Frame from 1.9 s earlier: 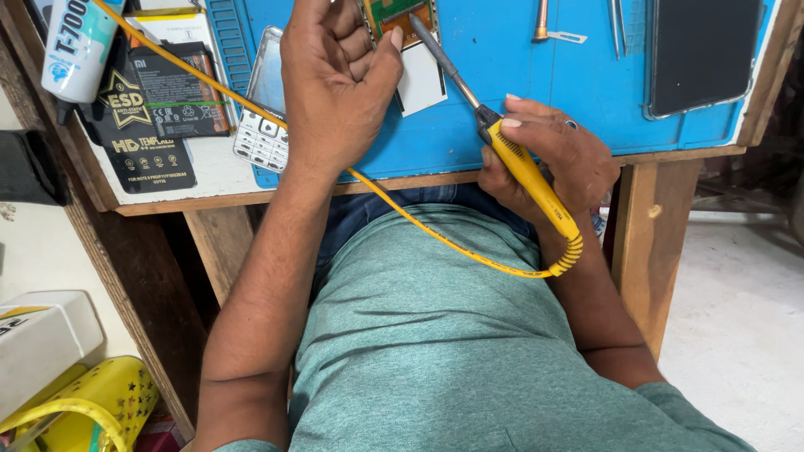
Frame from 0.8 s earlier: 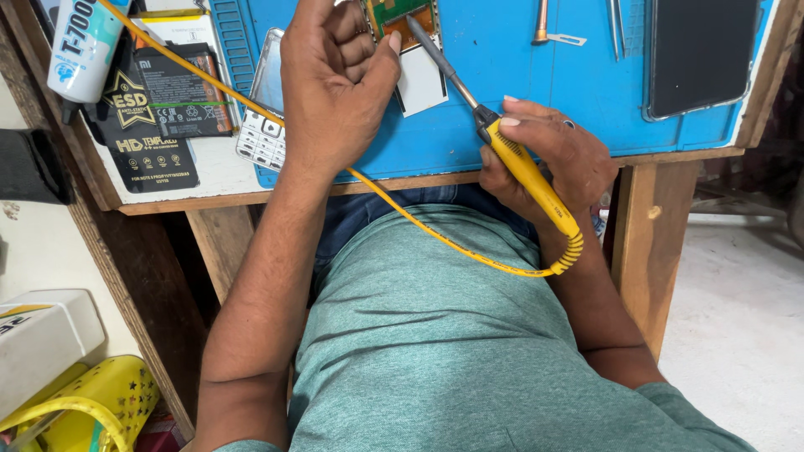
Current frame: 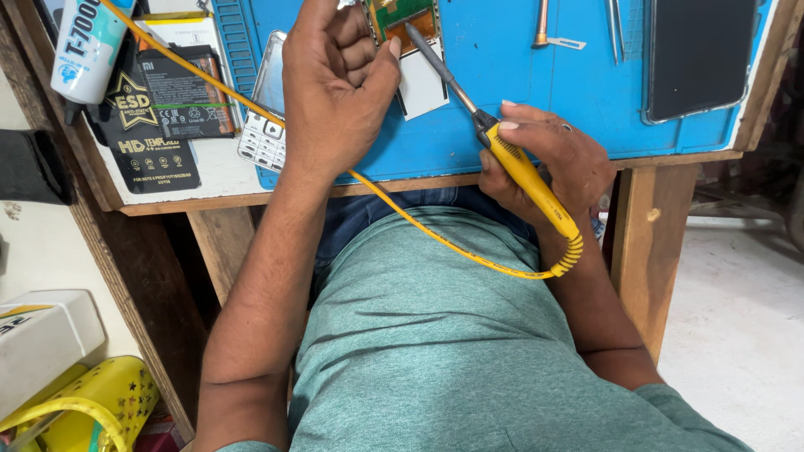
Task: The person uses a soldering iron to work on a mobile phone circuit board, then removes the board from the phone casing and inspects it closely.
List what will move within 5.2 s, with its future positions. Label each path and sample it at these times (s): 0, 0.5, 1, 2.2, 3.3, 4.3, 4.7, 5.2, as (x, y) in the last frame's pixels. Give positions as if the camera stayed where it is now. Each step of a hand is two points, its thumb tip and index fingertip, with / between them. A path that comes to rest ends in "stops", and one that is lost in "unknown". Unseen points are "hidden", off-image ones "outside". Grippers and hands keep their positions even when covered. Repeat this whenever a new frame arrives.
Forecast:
left hand: (390, 45)/outside (388, 47)/outside (389, 45)/outside (390, 42)/outside (382, 50)/outside (378, 48)/outside stops

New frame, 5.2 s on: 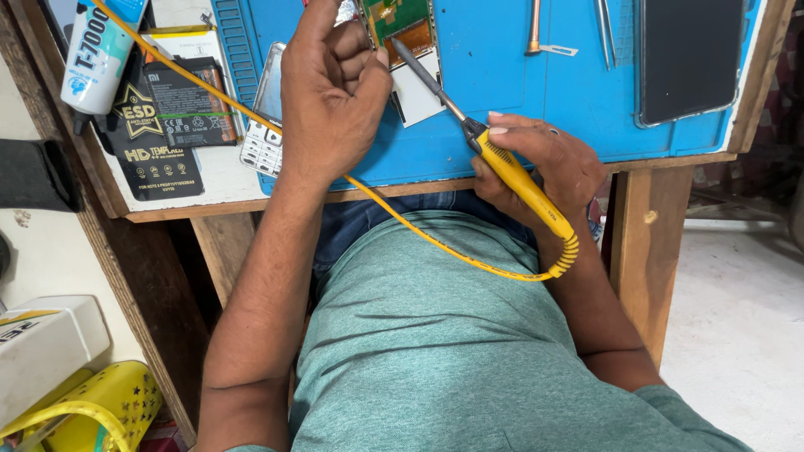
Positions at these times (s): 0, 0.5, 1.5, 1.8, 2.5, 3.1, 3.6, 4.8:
yellow soldering iron: (494, 154) (493, 156) (491, 154) (490, 156) (522, 154) (597, 165) (588, 156) (613, 135)
green phone circuit board with display: (397, 25) (396, 27) (398, 29) (396, 32) (407, 19) (449, 99) (479, 92) (570, 116)
light gray phone casing frame: hidden hidden hidden hidden hidden (445, 105) (473, 97) (561, 120)
left hand: (376, 56)/outside (373, 60)/outside (376, 59)/outside (378, 59)/outside (375, 55)/outside (432, 93)/(453, 31) (479, 129)/(486, 23) (594, 442)/(730, 440)
right hand: (471, 156)/(497, 133) (470, 158)/(496, 136) (467, 159)/(495, 134) (466, 161)/(494, 136) (499, 153)/(535, 133) (573, 164)/(621, 156) (563, 159)/(611, 145) (591, 141)/(633, 126)

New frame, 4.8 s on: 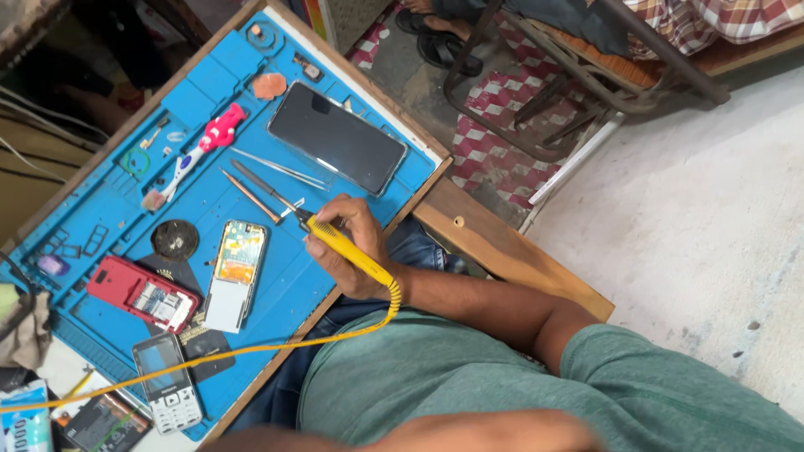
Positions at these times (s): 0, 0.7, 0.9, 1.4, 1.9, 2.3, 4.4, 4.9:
yellow soldering iron: (319, 230) (315, 248) (313, 250) (308, 253) (310, 254) (335, 233) hidden hidden
left hand: (442, 413)/(453, 349) (522, 437)/(567, 405) (535, 435)/(584, 413) (528, 419)/(572, 410) (360, 368)/(363, 352) (338, 357)/(308, 322) (292, 400)/(277, 394) (162, 423)/(129, 425)
right hand: (313, 243)/(323, 217) (308, 265)/(319, 236) (306, 269)/(316, 236) (301, 271)/(311, 239) (308, 268)/(310, 239) (325, 248)/(335, 205) unknown

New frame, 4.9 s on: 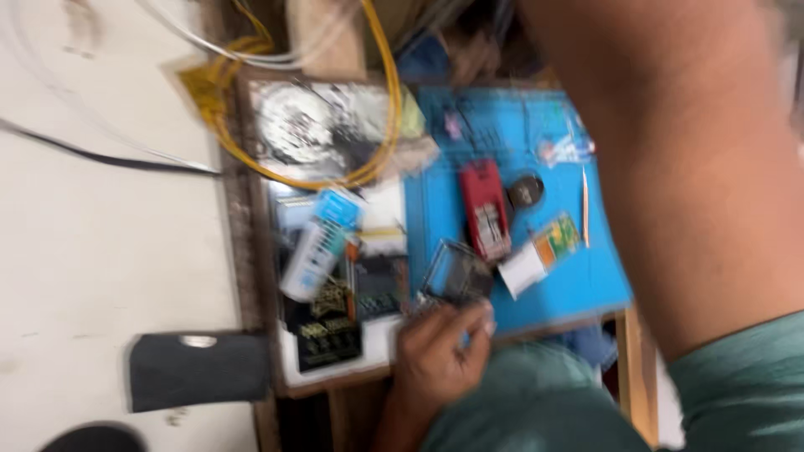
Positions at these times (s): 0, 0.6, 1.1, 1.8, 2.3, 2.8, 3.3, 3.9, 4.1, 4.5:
green phone circuit board with display: (660, 318) (660, 318) (567, 281) (570, 280) (586, 286) (619, 304) (614, 306) (592, 288) (590, 290) (618, 289)
light gray phone casing frame: (656, 320) (656, 320) (565, 282) (572, 284) (590, 290) (619, 300) (614, 308) (593, 290) (591, 292) (616, 291)
left hand: (482, 327)/(481, 308) (507, 330)/(503, 286) (501, 331)/(505, 284) (568, 320)/(587, 281) (566, 325)/(569, 276) (556, 296)/(559, 282) (577, 320)/(541, 272) (578, 312)/(543, 264) (569, 311)/(551, 278) (550, 309)/(540, 284)

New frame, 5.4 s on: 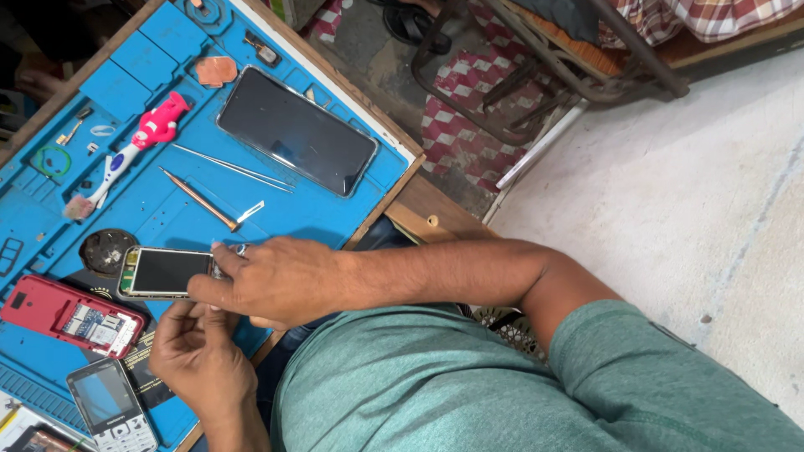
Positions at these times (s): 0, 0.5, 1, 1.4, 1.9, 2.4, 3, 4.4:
green phone circuit board with display: (185, 274) (185, 275) (182, 272) (169, 293) (160, 279) (172, 267) (175, 279) (214, 244)
light gray phone casing frame: (182, 281) (183, 287) (179, 285) (169, 299) (161, 292) (171, 278) (175, 298) (162, 344)
left hand: (215, 299)/(205, 296) (216, 299)/(209, 293) (217, 299)/(205, 292) (209, 302)/(187, 284) (200, 296)/(177, 281) (203, 295)/(192, 291) (211, 299)/(199, 285) (170, 373)/(149, 353)
right hand: (250, 305)/(214, 282) (246, 309)/(205, 276) (243, 311)/(198, 256) (237, 305)/(224, 257) (215, 304)/(202, 255) (227, 296)/(229, 247) (230, 298)/(228, 254) (268, 223)/(249, 266)

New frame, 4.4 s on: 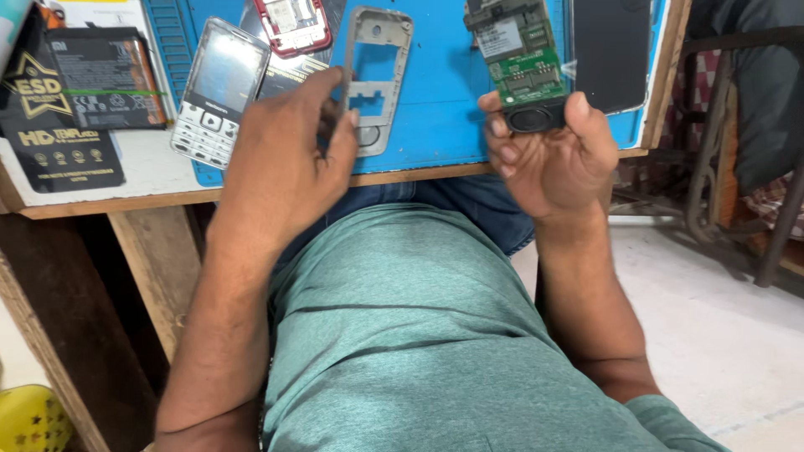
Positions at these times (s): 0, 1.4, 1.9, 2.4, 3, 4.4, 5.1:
green phone circuit board with display: (516, 55) (472, 64) (460, 56) (432, 45) stops
left hand: (353, 114)/(350, 76) (427, 35)/outside (409, 28)/outside (381, 21)/outside stops
right hand: (583, 95)/(510, 108) (549, 96)/(454, 128) (556, 82)/(455, 108) (521, 115)/(482, 115) (504, 116)/(491, 117) stops

